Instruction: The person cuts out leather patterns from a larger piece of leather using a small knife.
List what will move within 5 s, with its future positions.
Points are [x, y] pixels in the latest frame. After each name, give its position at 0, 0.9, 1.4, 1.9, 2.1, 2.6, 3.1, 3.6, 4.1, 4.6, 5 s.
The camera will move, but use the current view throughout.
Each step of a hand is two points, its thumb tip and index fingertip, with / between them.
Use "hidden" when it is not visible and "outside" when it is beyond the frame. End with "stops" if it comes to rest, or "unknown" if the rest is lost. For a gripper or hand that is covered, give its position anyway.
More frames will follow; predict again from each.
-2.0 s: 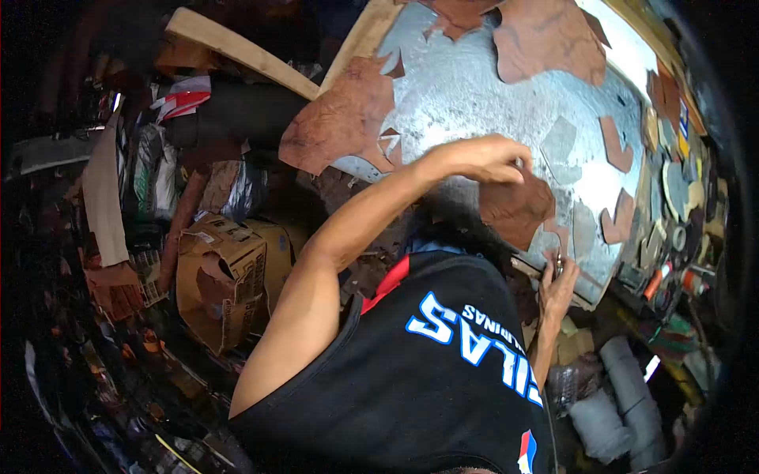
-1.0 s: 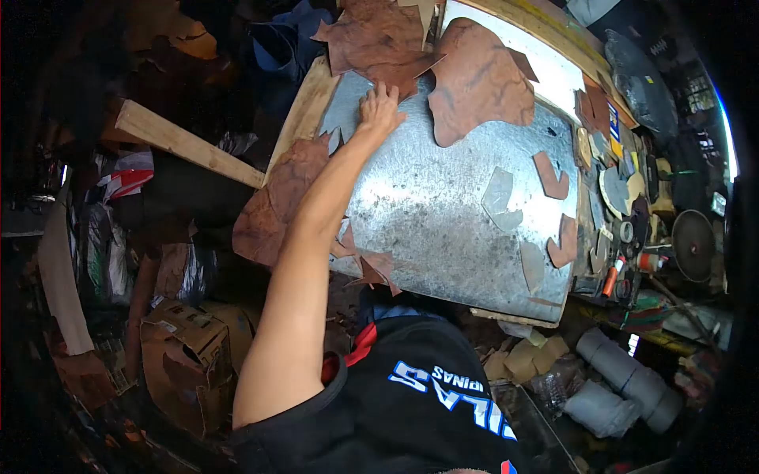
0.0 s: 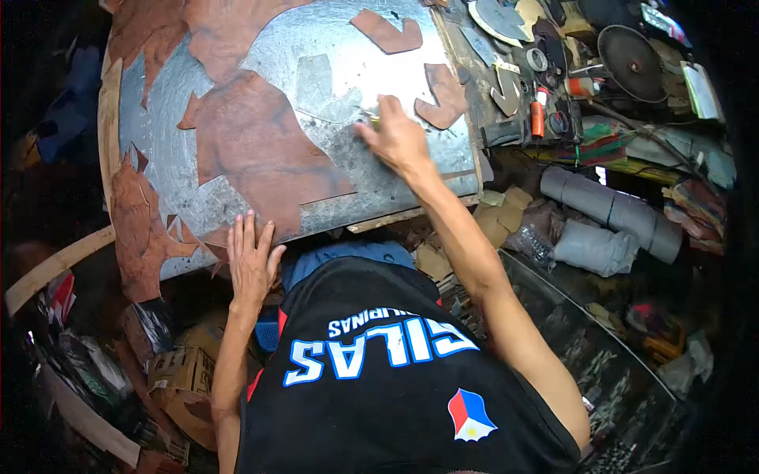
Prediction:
small knife: [372, 118] [387, 92] [398, 76] [370, 113] [380, 116] [387, 135] [418, 112] [415, 120] [424, 124] [460, 134] [445, 144]
V-shaped grey metal template: [318, 95] [331, 123] [343, 116] [325, 161] [333, 162] [340, 177] [357, 134] [354, 142] [363, 141] [398, 132] [384, 146]
left hand: [278, 249]/[269, 225] [270, 247]/[261, 229] [272, 230]/[251, 206] [284, 229]/[264, 203] [234, 204]/[214, 187] [216, 170]/[196, 154] [218, 174]/[198, 155] [214, 173]/[198, 156] [209, 169]/[199, 156] [306, 183]/[296, 153] [323, 197]/[300, 139]
right hand: [358, 128]/[381, 102] [370, 105]/[367, 96] [380, 90]/[378, 85] [357, 128]/[353, 126] [365, 126]/[364, 124] [377, 147]/[371, 143] [398, 119]/[397, 116] [396, 128]/[394, 124] [404, 130]/[403, 127] [441, 131]/[442, 125] [425, 141]/[425, 137]

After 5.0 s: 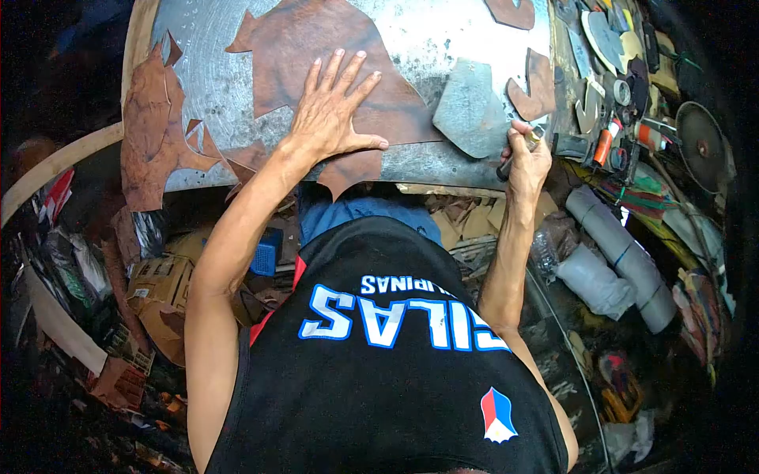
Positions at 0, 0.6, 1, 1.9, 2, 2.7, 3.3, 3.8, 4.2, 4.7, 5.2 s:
small knife: [530, 140] [446, 118] [435, 114] [384, 177] [379, 182] [431, 126] [395, 150] [405, 150] stops
V-shaped grey metal template: [467, 115] [375, 104] [374, 104] [347, 128] [354, 126] [366, 130] [339, 111] [350, 111] stops
large brown leather piece: [326, 77] [319, 70] [324, 78] [333, 73] [337, 71] [328, 73] [376, 49] stops
left hand: [385, 145]/[379, 73] [344, 122]/[347, 58] [340, 105]/[346, 53] [350, 87]/[342, 39] [376, 84]/[372, 32] [276, 106]/[265, 73] [306, 49]/[302, 15] [311, 140]/[309, 110] stops
right hand: [512, 128]/[512, 123] [436, 120]/[442, 102] [424, 117]/[433, 98] [377, 181]/[385, 165] [375, 184]/[382, 166] [424, 132]/[433, 99] [382, 155]/[389, 120] [396, 151]/[394, 125] stops

